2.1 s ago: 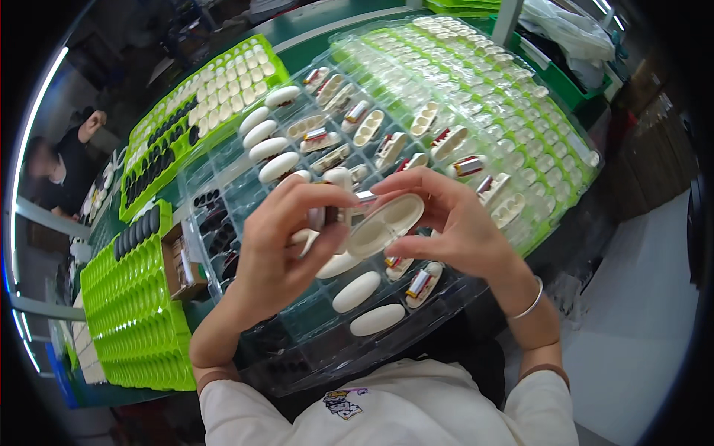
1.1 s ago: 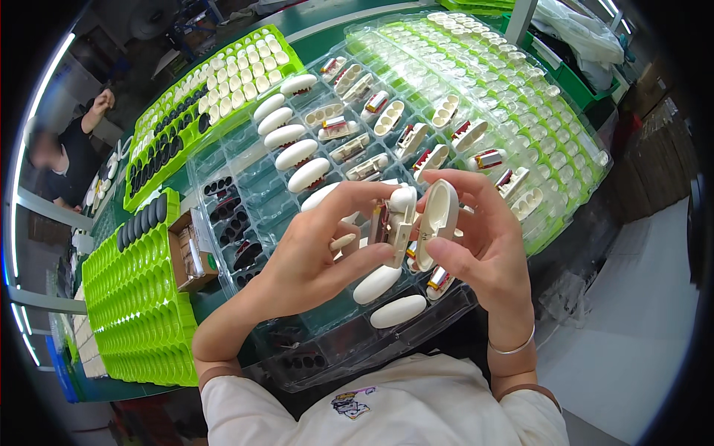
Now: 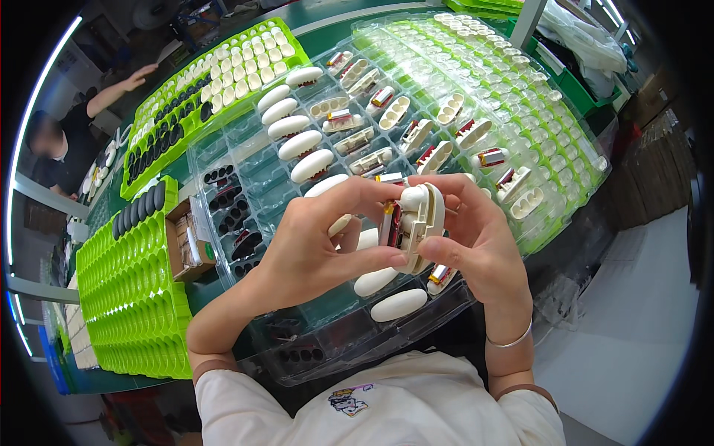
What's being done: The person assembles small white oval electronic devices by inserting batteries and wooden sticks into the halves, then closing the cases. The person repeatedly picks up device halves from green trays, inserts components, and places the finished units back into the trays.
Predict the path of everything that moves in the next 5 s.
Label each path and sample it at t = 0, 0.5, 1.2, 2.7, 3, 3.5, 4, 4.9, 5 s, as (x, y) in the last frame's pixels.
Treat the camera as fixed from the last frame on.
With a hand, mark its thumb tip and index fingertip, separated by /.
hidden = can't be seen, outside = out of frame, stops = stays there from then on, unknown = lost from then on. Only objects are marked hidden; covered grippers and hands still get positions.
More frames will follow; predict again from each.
white case insert with battery: (404, 225) (403, 225) (406, 215) (446, 209) (445, 208) (449, 206) (454, 212) (472, 221) (472, 220)
white oval lid: (428, 227) (425, 227) (422, 218) (459, 214) (457, 212) hidden hidden (480, 227) (479, 228)
thin wooden stick: (339, 225) (341, 226) (351, 241) (357, 229) (353, 234) (356, 233) (336, 241) (157, 182) (155, 183)
left hand: (401, 261)/(396, 198) (400, 259)/(396, 198) (400, 245)/(395, 183) (415, 237)/(427, 200) (416, 238)/(433, 198) (423, 254)/(447, 207) (410, 254)/(417, 224) (205, 157)/(198, 157) (197, 158)/(191, 158)
right hand: (421, 248)/(418, 180) (417, 250)/(415, 185) (418, 227)/(419, 181) (475, 183)/(439, 175) (475, 177)/(443, 173) (483, 172)/(451, 174) (493, 187)/(467, 187) (505, 185)/(479, 194) (503, 185)/(476, 192)

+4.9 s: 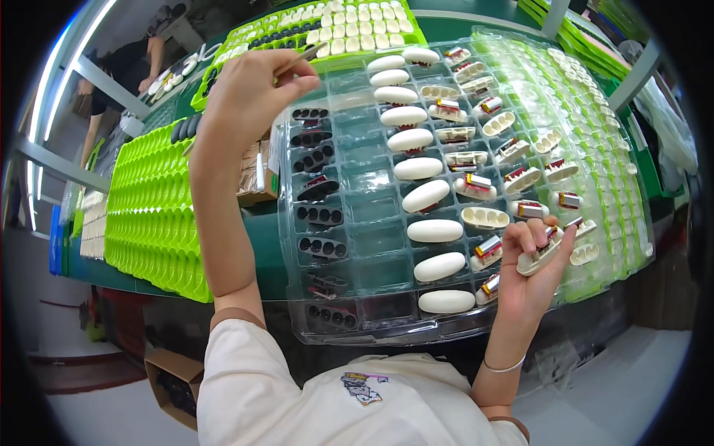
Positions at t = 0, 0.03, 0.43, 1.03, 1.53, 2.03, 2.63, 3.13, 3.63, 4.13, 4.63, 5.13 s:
white case insert with battery: (539, 248) (539, 247) (539, 246) (537, 247) (540, 249) (536, 246) (530, 239) (519, 236) (513, 231) (521, 234) (527, 235) (572, 248)
white oval lid: (543, 256) (542, 256) (543, 254) (542, 256) (545, 258) (541, 254) (533, 250) (521, 249) (516, 244) (523, 247) (531, 249) (572, 263)
thin wooden stick: (257, 95) (254, 96) (203, 117) (214, 167) (213, 157) (214, 153) (254, 107) (465, 254) (469, 242) (473, 245) (477, 217) (479, 273)
left hand: (318, 90)/(309, 88) (310, 88)/(301, 86) (270, 101)/(263, 99) (249, 156)/(244, 154) (246, 152)/(246, 144) (247, 150)/(244, 144) (292, 103)/(293, 99) (488, 266)/(493, 245) (486, 254)/(488, 233) (499, 262)/(498, 238) (501, 271)/(493, 212) (497, 279)/(505, 269)
right hand: (576, 228)/(553, 226) (575, 227)/(552, 224) (575, 226)/(550, 222) (570, 226)/(549, 221) (574, 228)/(553, 225) (569, 222)/(547, 218) (563, 219)/(543, 215) (562, 221)/(533, 206) (557, 218)/(525, 201) (561, 218)/(530, 202) (572, 215)/(537, 209) (617, 242)/(591, 220)

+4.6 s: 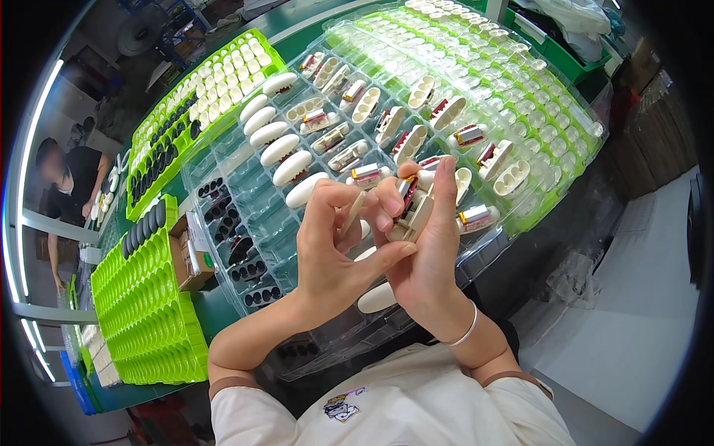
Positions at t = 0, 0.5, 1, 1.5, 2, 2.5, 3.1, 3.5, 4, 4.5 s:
white case insert with battery: (411, 204) (459, 193) (455, 202) (441, 213) (462, 246) (454, 245) (444, 210) (449, 196) (479, 246) (490, 209)
white oval lid: (423, 215) (468, 208) (464, 217) (449, 229) (467, 264) (459, 263) (452, 225) (455, 214) (491, 257) (506, 215)
thin wooden stick: (351, 214) (376, 264) (382, 267) (374, 277) (365, 288) (368, 287) (362, 275) (348, 264) (337, 267) (345, 260)
left hand: (407, 249)/(362, 201) (402, 260)/(403, 249) (403, 268)/(409, 246) (396, 269)/(406, 251) (405, 279)/(411, 272) (403, 281)/(407, 262) (410, 262)/(399, 257) (399, 256)/(396, 253) (395, 259)/(400, 253) (402, 257)/(394, 259)
right hand: (453, 157)/(409, 173) (518, 154)/(466, 151) (523, 162)/(461, 157) (502, 170)/(445, 173) (540, 219)/(469, 211) (531, 222)/(460, 211) (499, 167)/(449, 172) (466, 167)/(453, 166) (422, 240)/(444, 232) (512, 197)/(494, 175)

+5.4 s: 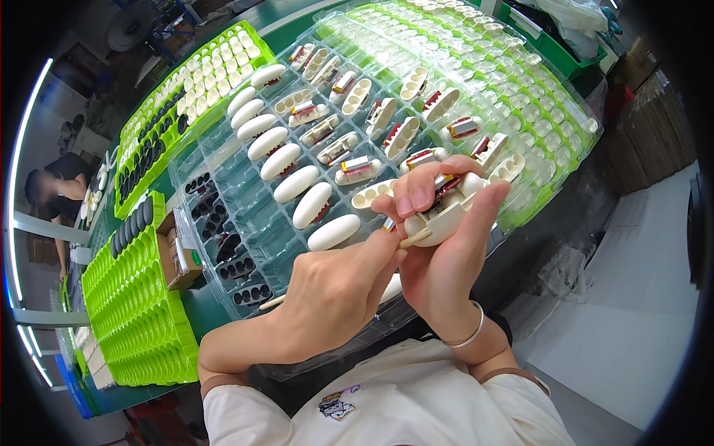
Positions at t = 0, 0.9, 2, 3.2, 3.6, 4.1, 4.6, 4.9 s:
white case insert with battery: (444, 203) (385, 181) (274, 75) hidden (283, 87) stops
white oval lid: (450, 222) (413, 189) (275, 68) hidden (278, 82) stops
white case insert with battery: (293, 101) (293, 101) (293, 101) (285, 76) (287, 97) (289, 126) (309, 185) (281, 171)
white oval lid: (590, 125) (590, 125) (590, 125) (591, 126) (586, 122) (583, 104) (378, 182) (362, 185)
thin wooden stick: (346, 270) (315, 190) (256, 72) hidden (229, 119) (276, 202) (284, 211) (277, 215)
left hand: (400, 256)/(383, 256) (367, 213)/(356, 172) (281, 80)/(270, 78) (275, 96)/(266, 93) (264, 121)/(267, 117) (286, 131)/(322, 123) (364, 223)/(352, 187) (328, 195)/(323, 188)
right hand: (519, 187)/(447, 168) (389, 215)/(395, 172) (417, 207)/(421, 167) (594, 125)/(593, 120) (591, 128)/(587, 121) (591, 106)/(590, 104) (412, 173)/(391, 170) (445, 171)/(383, 180)

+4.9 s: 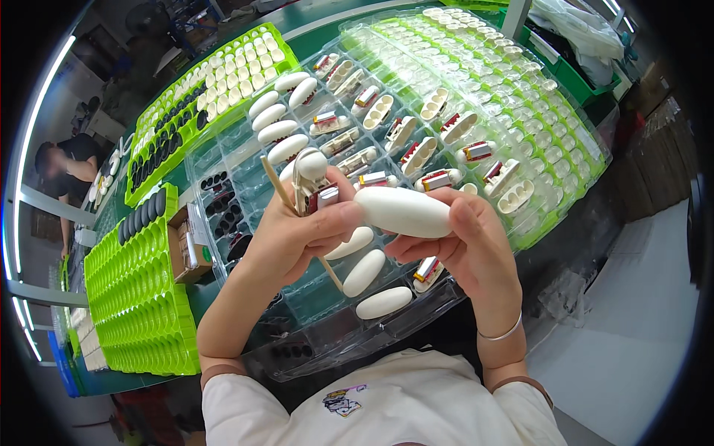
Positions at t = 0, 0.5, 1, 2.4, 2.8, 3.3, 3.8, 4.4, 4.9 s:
white case insert with battery: (314, 184) (323, 183) (313, 218) (351, 185) (362, 169) (381, 199) (385, 194) (391, 206) (397, 213)
white oval lid: (403, 212) (405, 211) (411, 238) (421, 214) (426, 205) (453, 195) (430, 206) (436, 206) (439, 209)
thin wooden stick: (301, 223) (321, 244) (295, 233) (331, 195) (316, 211) (330, 194) (321, 217) (323, 208) (326, 213)
left hand: (352, 209)/(346, 201) (348, 205)/(353, 211) (366, 268)/(362, 235) (375, 197)/(377, 165) (355, 174)/(351, 146) (382, 215)/(360, 189) (374, 203)/(362, 206) (383, 217)/(367, 214) (387, 232)/(369, 222)
right hand: (462, 196)/(402, 199) (465, 184)/(392, 204) (465, 241)/(441, 224) (432, 221)/(427, 164) (433, 210)/(429, 164) (468, 197)/(462, 159) (426, 224)/(431, 162) (421, 225)/(424, 169) (411, 230)/(418, 176)

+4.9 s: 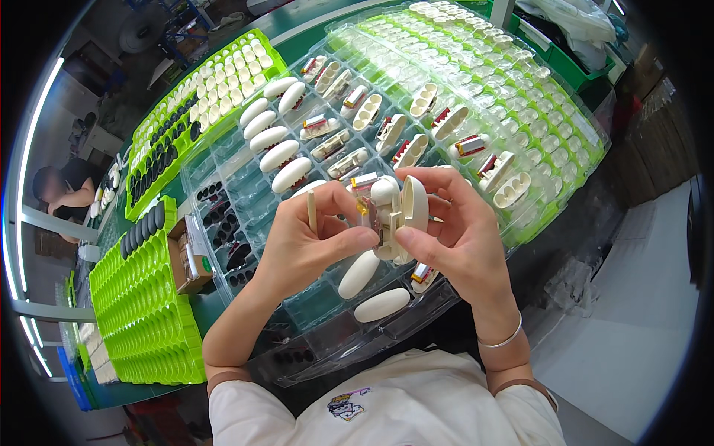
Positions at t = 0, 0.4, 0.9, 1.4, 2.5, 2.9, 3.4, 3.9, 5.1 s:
white case insert with battery: (383, 217) (382, 223) (382, 232) (397, 219) (397, 213) (396, 211) (399, 211) (405, 209) (419, 199)
white oval lid: (413, 216) (411, 222) (401, 234) (410, 212) (408, 223) (407, 219) (412, 215) (421, 212) (431, 209)
thin wooden stick: (312, 221) (318, 232) (321, 219) (345, 202) (162, 273) (159, 275) (317, 232) (366, 218) (341, 190)
left hand: (375, 237)/(357, 227) (370, 236)/(353, 227) (375, 247)/(358, 242) (396, 235)/(353, 199) (181, 249)/(176, 251) (176, 248)/(172, 249) (342, 241)/(336, 239) (384, 236)/(379, 231) (371, 221)/(356, 193)
right hand: (400, 234)/(405, 177) (397, 242)/(403, 178) (399, 252)/(387, 185) (408, 219)/(398, 176) (413, 183)/(385, 169) (409, 182)/(386, 172) (421, 189)/(413, 167) (424, 196)/(425, 169) (438, 175)/(422, 150)

